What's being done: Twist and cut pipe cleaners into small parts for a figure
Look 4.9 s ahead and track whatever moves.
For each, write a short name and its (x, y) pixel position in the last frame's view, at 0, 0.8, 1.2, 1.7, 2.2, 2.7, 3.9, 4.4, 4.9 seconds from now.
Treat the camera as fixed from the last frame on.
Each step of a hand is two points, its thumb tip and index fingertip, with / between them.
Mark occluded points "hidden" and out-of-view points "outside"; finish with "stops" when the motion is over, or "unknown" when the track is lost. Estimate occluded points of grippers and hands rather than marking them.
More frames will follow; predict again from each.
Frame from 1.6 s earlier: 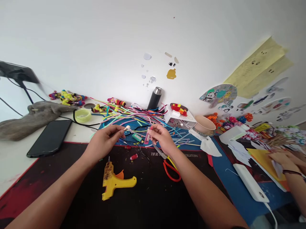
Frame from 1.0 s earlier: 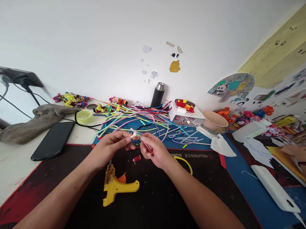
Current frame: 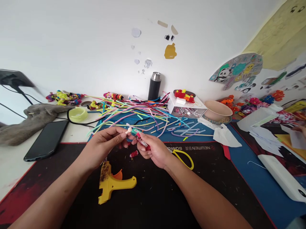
white pipe cleaner: (124, 134) (126, 136) (115, 149) (111, 160) (110, 161) (107, 164) (129, 140) (109, 159) (108, 162)
red lighter: (143, 143) (140, 148) (137, 147) hidden hidden hidden hidden hidden hidden
left hand: (128, 134)/(129, 137) (131, 136)/(127, 137) (133, 136)/(128, 139) (138, 140)/(131, 145) (136, 142)/(130, 146) (137, 142)/(130, 145) (132, 141)/(130, 143) (136, 141)/(130, 144) (135, 141)/(129, 146)
right hand: (139, 132)/(135, 143) (134, 139)/(136, 146) (134, 142)/(140, 155) (133, 141)/(140, 154) (132, 143)/(139, 155) (132, 143)/(138, 155) (132, 141)/(142, 151) (133, 140)/(142, 150) (132, 142)/(140, 153)

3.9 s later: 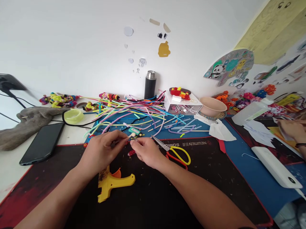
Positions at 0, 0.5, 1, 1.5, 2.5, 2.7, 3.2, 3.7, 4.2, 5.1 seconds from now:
white pipe cleaner: (126, 139) (107, 158) (105, 161) (100, 164) (129, 136) (129, 136) (130, 137) (130, 137) (103, 161) (96, 167)
left hand: (129, 140)/(128, 142) (133, 140)/(127, 143) (132, 139)/(126, 145) (131, 138)/(126, 145) (124, 140)/(126, 140) (123, 140)/(127, 139) (121, 142)/(130, 140) (121, 139)/(128, 139) (129, 138)/(122, 148) (128, 140)/(125, 148)
right hand: (130, 140)/(140, 150) (130, 139)/(140, 149) (129, 141)/(138, 151) (128, 142)/(137, 152) (130, 139)/(140, 149) (129, 140)/(139, 150) (129, 140)/(138, 150) (129, 140)/(139, 149) (128, 141)/(138, 151) (127, 142)/(134, 154)

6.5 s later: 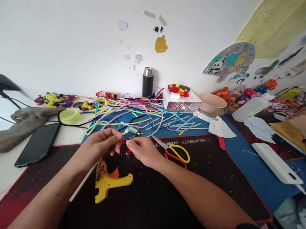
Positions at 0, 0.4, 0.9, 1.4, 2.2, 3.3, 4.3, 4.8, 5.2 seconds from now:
white pipe cleaner: (97, 163) (107, 157) (127, 135) (128, 136) (125, 136) (95, 166) (93, 167) stops

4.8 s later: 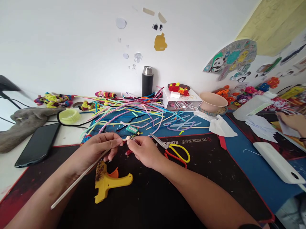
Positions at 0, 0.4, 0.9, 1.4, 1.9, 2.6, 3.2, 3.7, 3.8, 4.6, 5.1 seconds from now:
white pipe cleaner: (91, 168) (90, 166) (87, 162) (89, 172) (91, 177) (118, 134) (91, 153) (89, 154) (89, 153) (112, 131) (98, 152)
scissors with red and yellow handles: (169, 149) (169, 149) (169, 149) (169, 149) (169, 149) (169, 149) (169, 149) (169, 159) (171, 158) (154, 178) (130, 178)
red lighter: hidden hidden (128, 151) (139, 138) hidden hidden (146, 144) stops
left hand: (124, 139)/(121, 147) (121, 136)/(117, 144) (118, 130)/(109, 139) (124, 135)/(119, 141) (128, 139)/(125, 145) (122, 135)/(119, 141) (113, 127)/(111, 132) (113, 128)/(109, 135) (112, 128)/(110, 135) (116, 132)/(115, 136) (114, 132)/(112, 138)
right hand: (125, 141)/(134, 151) (124, 142)/(133, 153) (115, 157)/(128, 160) (135, 140)/(135, 137) (128, 138)/(129, 136) (133, 130)/(133, 132) (164, 143)/(163, 142) (172, 157)/(169, 151) (171, 157)/(171, 152) (162, 158)/(146, 156) (136, 165)/(130, 161)

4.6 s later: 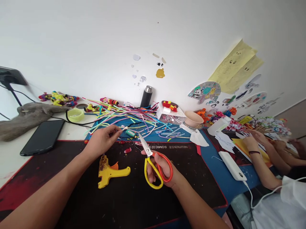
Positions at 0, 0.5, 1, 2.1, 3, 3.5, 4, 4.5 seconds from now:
white pipe cleaner: (120, 130) (109, 145) (108, 150) (106, 156) (126, 141) (126, 141) (121, 135) (123, 146)
scissors with red and yellow handles: (152, 160) (140, 155) (140, 154) (140, 154) (140, 155) (139, 155) (143, 150) (165, 156)
left hand: (124, 131)/(120, 135) (124, 130)/(119, 135) (128, 135)/(123, 140) (130, 139)/(124, 144) (128, 142)/(123, 146) (127, 142)/(122, 145) (124, 136)/(120, 140) (129, 141)/(128, 139)
right hand: (157, 151)/(143, 153) (140, 152)/(131, 154) (132, 149)/(129, 152) (129, 151)/(131, 153) (129, 153)/(132, 157) (132, 155)/(132, 158) (136, 148)/(136, 153) (161, 158)/(162, 154)

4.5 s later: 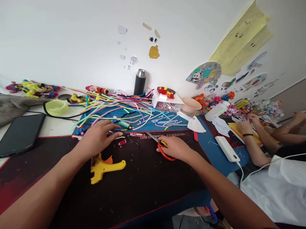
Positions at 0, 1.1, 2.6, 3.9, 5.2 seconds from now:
white pipe cleaner: (117, 138) (109, 140) (103, 132) (105, 134) (96, 135)
small white pipe cleaner piece: hidden hidden (140, 128) (140, 137) (149, 129)
left hand: (122, 133)/(121, 131) (136, 119)/(140, 121) (142, 124)/(138, 132) (144, 129)/(135, 141) (125, 126)/(124, 132)
right hand: (158, 147)/(159, 143) (144, 125)/(142, 124) (139, 129)/(136, 127) (140, 136)/(138, 136) (149, 128)/(148, 128)

